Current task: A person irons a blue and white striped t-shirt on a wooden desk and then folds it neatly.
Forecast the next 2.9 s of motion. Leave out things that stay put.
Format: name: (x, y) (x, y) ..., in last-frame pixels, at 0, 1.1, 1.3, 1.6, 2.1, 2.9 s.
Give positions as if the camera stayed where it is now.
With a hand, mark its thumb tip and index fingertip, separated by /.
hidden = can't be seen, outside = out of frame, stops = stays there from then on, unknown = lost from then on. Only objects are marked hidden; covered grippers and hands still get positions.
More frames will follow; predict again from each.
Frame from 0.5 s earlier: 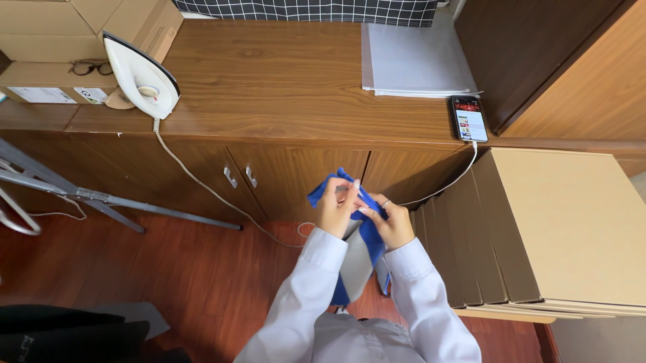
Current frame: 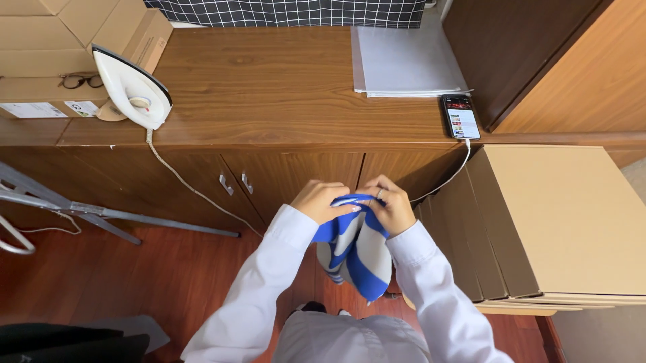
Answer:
blue and white striped t-shirt: (355, 244) (340, 255) (348, 244) (342, 228) (314, 208) (330, 219)
left hand: (356, 209)/(343, 204) (341, 209)/(329, 220) (303, 195)/(303, 207) (236, 203)/(230, 192) (203, 201)/(197, 191) (219, 205)/(222, 189)
right hand: (355, 199)/(355, 195) (349, 222)/(351, 214) (376, 196)/(379, 192) (429, 182)/(432, 175) (438, 166)/(443, 160) (436, 178)/(442, 168)

